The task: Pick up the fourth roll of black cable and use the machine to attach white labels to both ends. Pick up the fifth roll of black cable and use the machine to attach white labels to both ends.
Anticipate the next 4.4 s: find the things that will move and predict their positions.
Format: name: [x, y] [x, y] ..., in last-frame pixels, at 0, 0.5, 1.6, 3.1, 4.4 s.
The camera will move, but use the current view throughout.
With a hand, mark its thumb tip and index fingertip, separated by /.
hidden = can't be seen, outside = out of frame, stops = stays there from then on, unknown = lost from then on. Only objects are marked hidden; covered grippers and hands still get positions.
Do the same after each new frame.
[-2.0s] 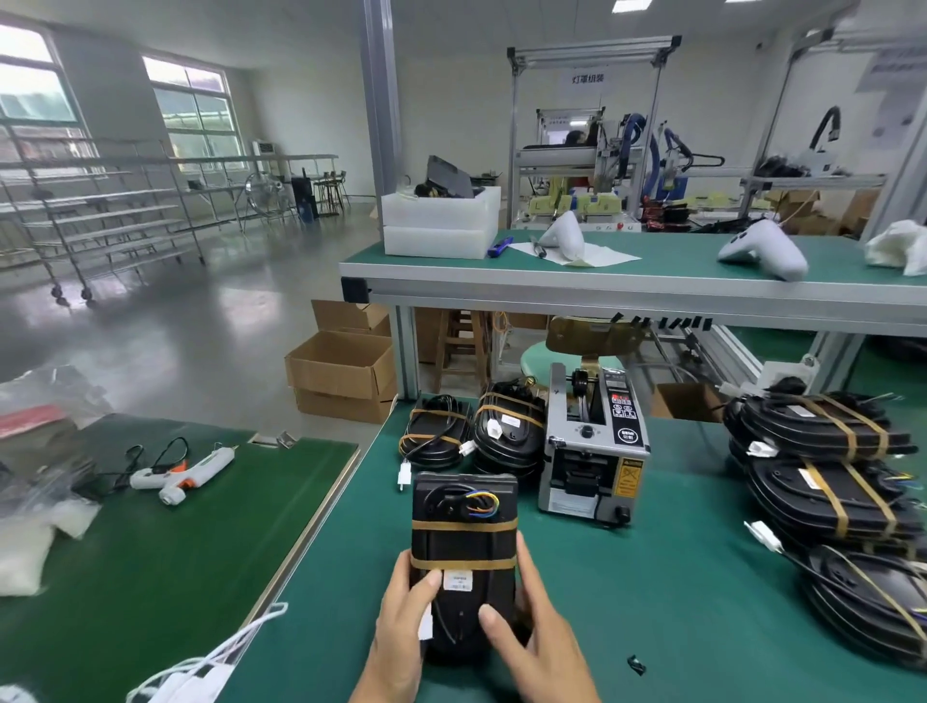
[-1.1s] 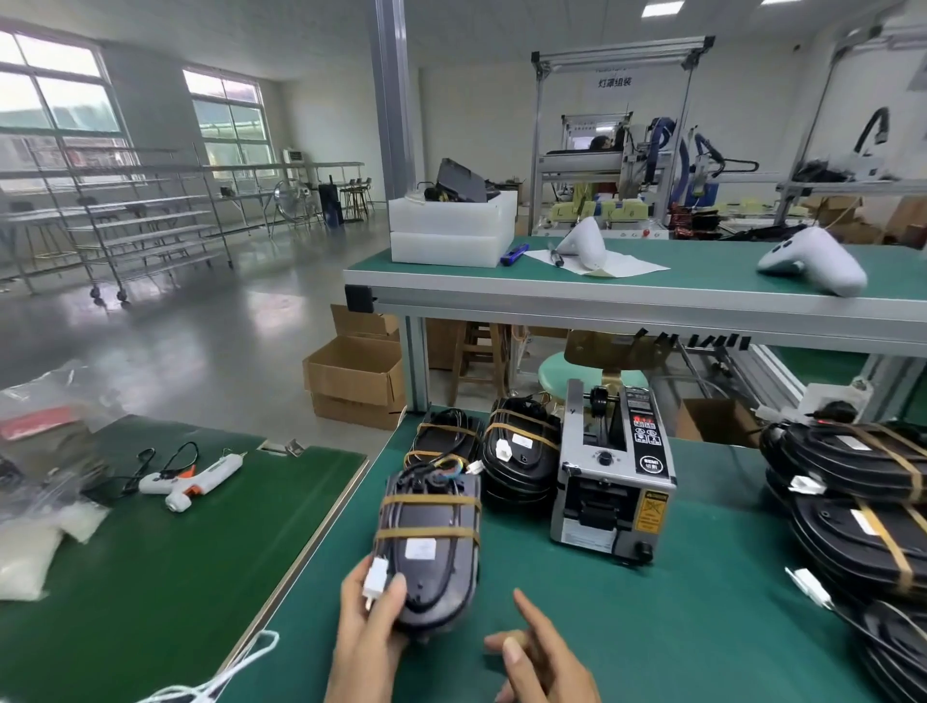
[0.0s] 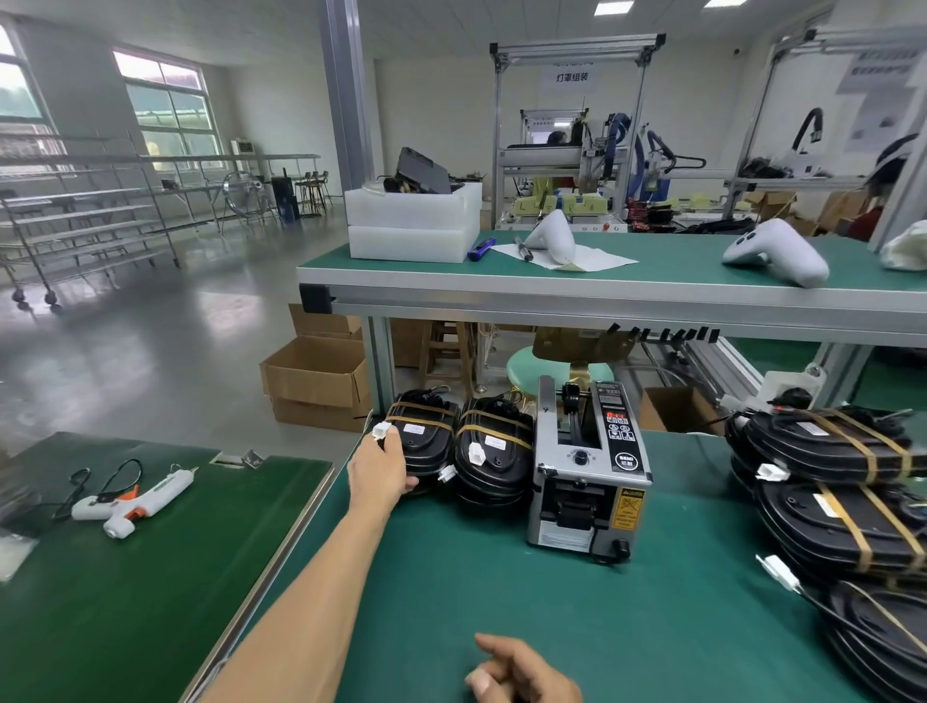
black oval unit with cable and rubber bands: [826, 444] [826, 444] [849, 450] [632, 587] [505, 696]
left hand: [388, 426]/[388, 438] [379, 503]/[392, 494] [445, 628]/[456, 659] [406, 623]/[420, 605] outside/[469, 681]
right hand: [468, 682]/[470, 639] [472, 680]/[474, 654] [825, 457]/[815, 482] [682, 610]/[687, 591] [608, 531]/[594, 529]

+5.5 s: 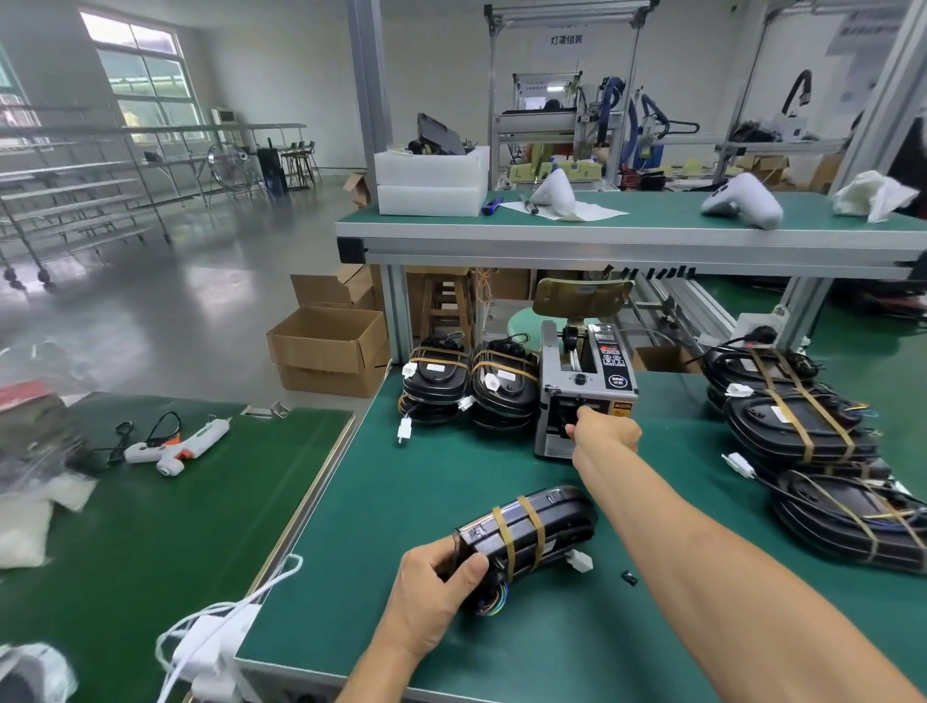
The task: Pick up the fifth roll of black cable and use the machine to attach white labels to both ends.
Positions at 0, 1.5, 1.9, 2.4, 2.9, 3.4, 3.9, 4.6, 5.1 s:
left hand: [486, 545]/[495, 537] [489, 550]/[494, 543] [490, 548]/[495, 546] [484, 548]/[486, 557] [487, 549]/[495, 531] [487, 548]/[497, 535] [485, 548]/[497, 537] [486, 547]/[496, 539] [482, 549]/[493, 543]
right hand: [587, 415]/[602, 426] [489, 532]/[491, 552] [487, 536]/[491, 551] [477, 524]/[494, 527] [592, 436]/[588, 425] [588, 423]/[584, 419] [582, 420]/[580, 417] [536, 416]/[537, 423] [565, 459]/[564, 476]

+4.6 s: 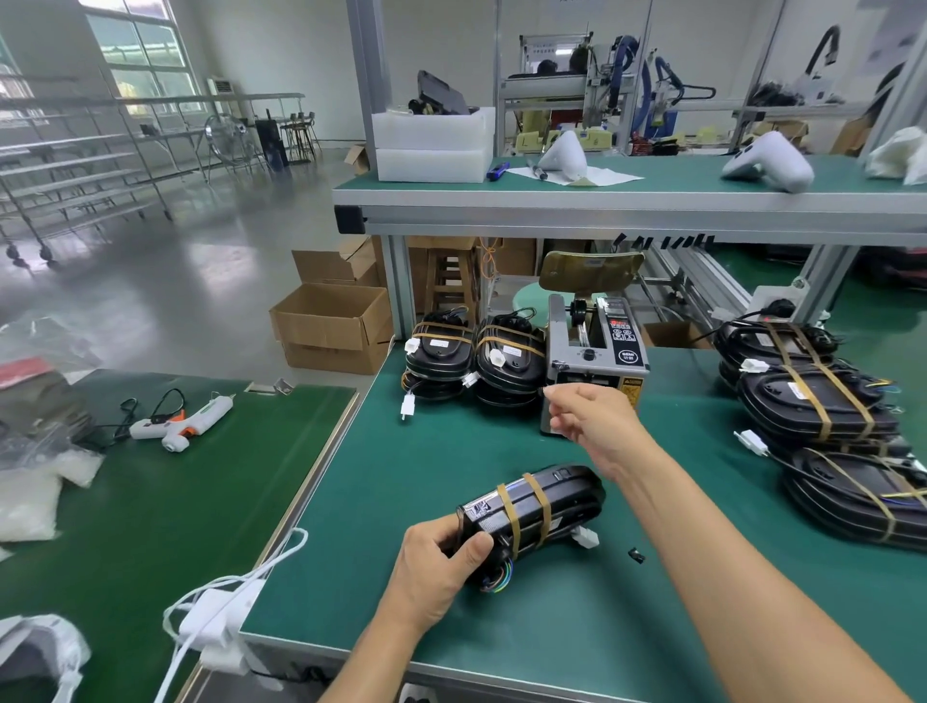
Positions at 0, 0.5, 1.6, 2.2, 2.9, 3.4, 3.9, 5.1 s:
black oval unit with cable and rubber bands: [530, 515] [530, 513] [528, 513] [530, 512] [530, 514] [529, 505] [485, 491] [494, 499]
left hand: [491, 525]/[501, 517] [486, 527]/[498, 521] [490, 526]/[500, 530] [488, 528]/[496, 530] [490, 530]/[497, 524] [489, 521]/[502, 510] [495, 529]/[489, 517] [494, 550]/[493, 530]
right hand: [542, 392]/[544, 399] [574, 437]/[572, 454] [560, 465]/[558, 468] [586, 460]/[585, 458] [538, 471]/[558, 459] [552, 452]/[572, 446] [451, 485]/[478, 413] [596, 398]/[585, 398]

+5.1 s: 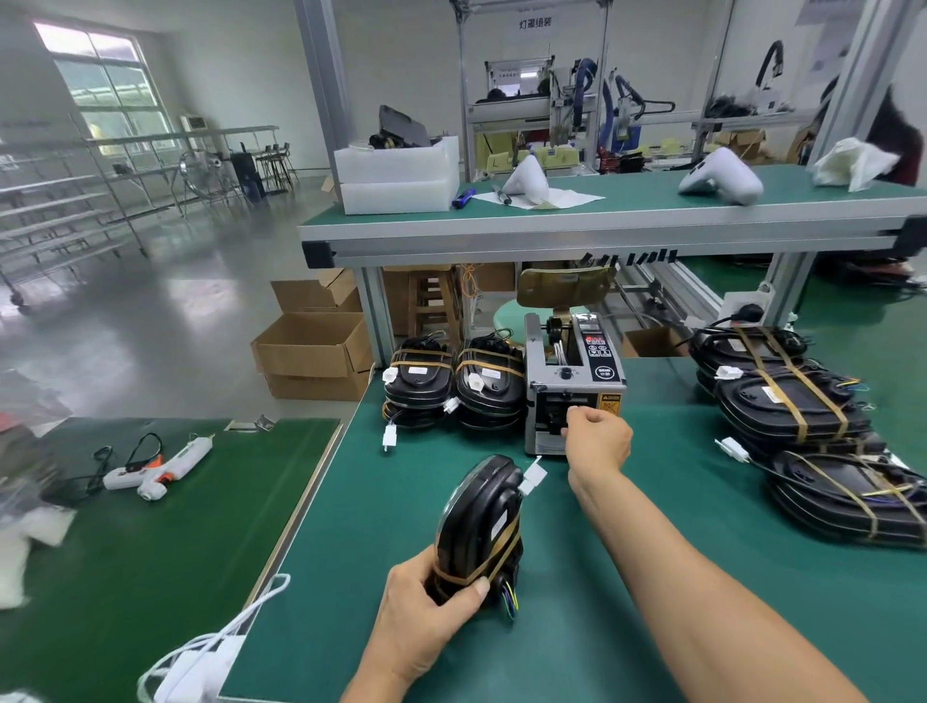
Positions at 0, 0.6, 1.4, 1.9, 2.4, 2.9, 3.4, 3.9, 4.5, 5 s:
right hand: [577, 416]/[565, 417] [564, 412]/[565, 411] [558, 430]/[558, 436] [526, 454]/[529, 460] [489, 467]/[497, 482] [490, 473]/[499, 483] [493, 476]/[497, 482] [523, 472]/[516, 473] [489, 480]/[494, 464] [521, 449]/[491, 464]

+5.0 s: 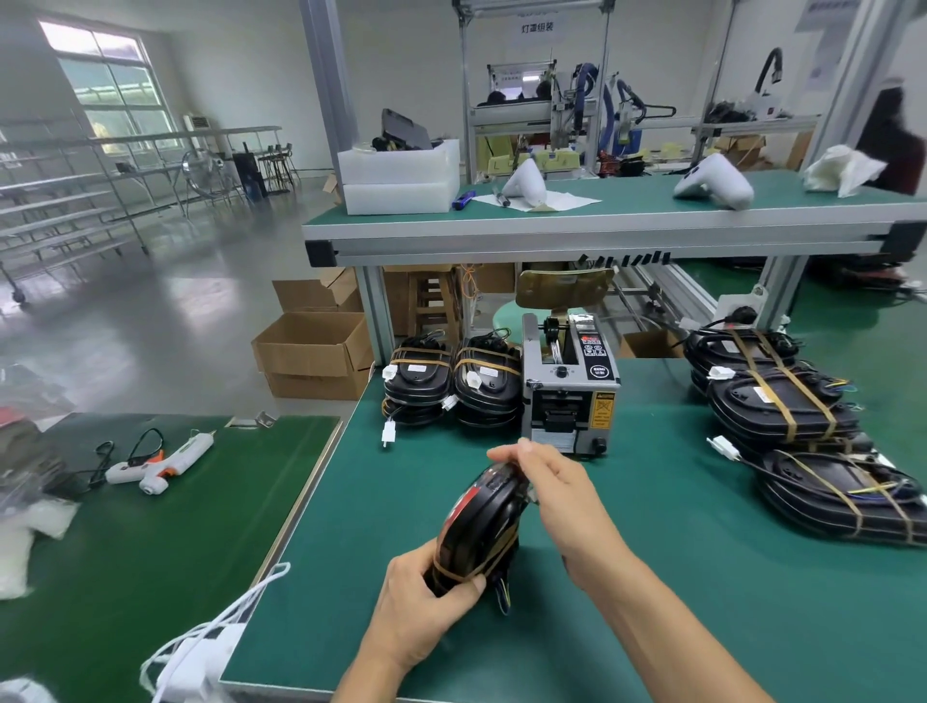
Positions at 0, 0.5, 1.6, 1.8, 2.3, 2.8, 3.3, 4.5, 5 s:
black oval unit with cable and rubber bands: [481, 530] [479, 524] [487, 526] [498, 519] [499, 518] [500, 518] [499, 518] [481, 530] [482, 530]
left hand: [480, 582]/[474, 570] [477, 578]/[479, 557] [481, 554]/[465, 505] [480, 560]/[468, 507] [478, 561]/[466, 508] [478, 563]/[466, 507] [479, 560]/[466, 507] [478, 566]/[468, 514] [478, 568]/[470, 517]
right hand: [515, 443]/[487, 458] [501, 486]/[510, 435] [481, 475]/[472, 430] [579, 416]/[575, 407] [574, 415]/[580, 400] [568, 414]/[565, 411] [565, 409]/[566, 412] [488, 489]/[493, 515] [484, 498]/[488, 510]

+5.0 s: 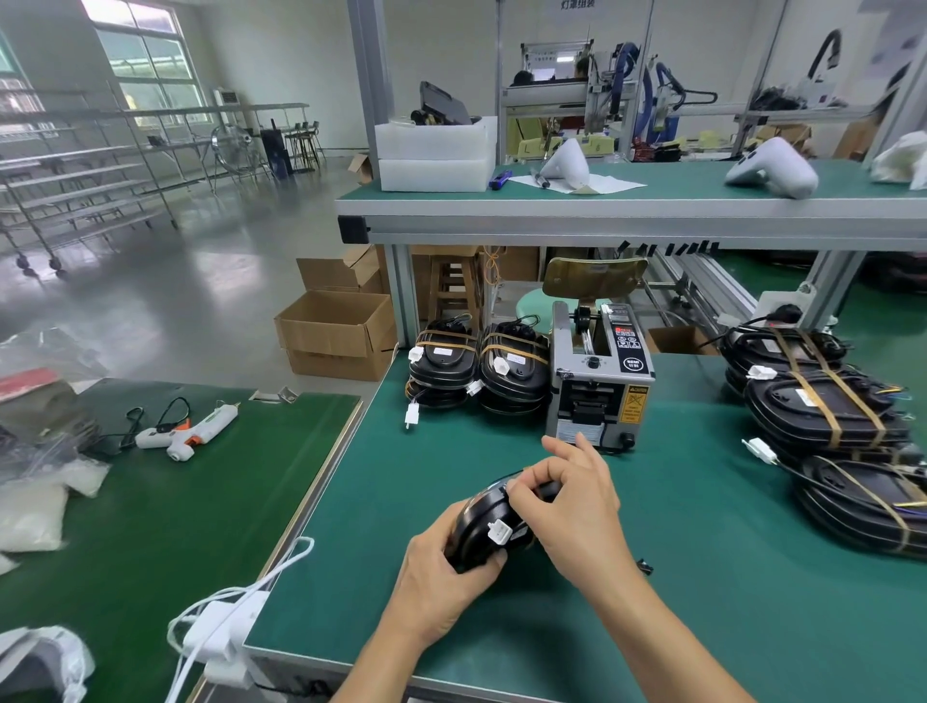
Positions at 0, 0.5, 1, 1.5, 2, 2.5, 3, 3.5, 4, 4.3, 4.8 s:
black oval unit with cable and rubber bands: [507, 517] [507, 519] [509, 518] [513, 516] [526, 511] stops
right hand: [512, 486]/[515, 499] [520, 487]/[527, 492] [524, 476]/[532, 470] [530, 460]/[536, 452] [607, 404]/[601, 400] [594, 402]/[587, 403] [600, 401]/[595, 403] [594, 403]/[599, 408] [588, 410]/[599, 416] [600, 438]/[597, 441] [594, 463]/[591, 465]

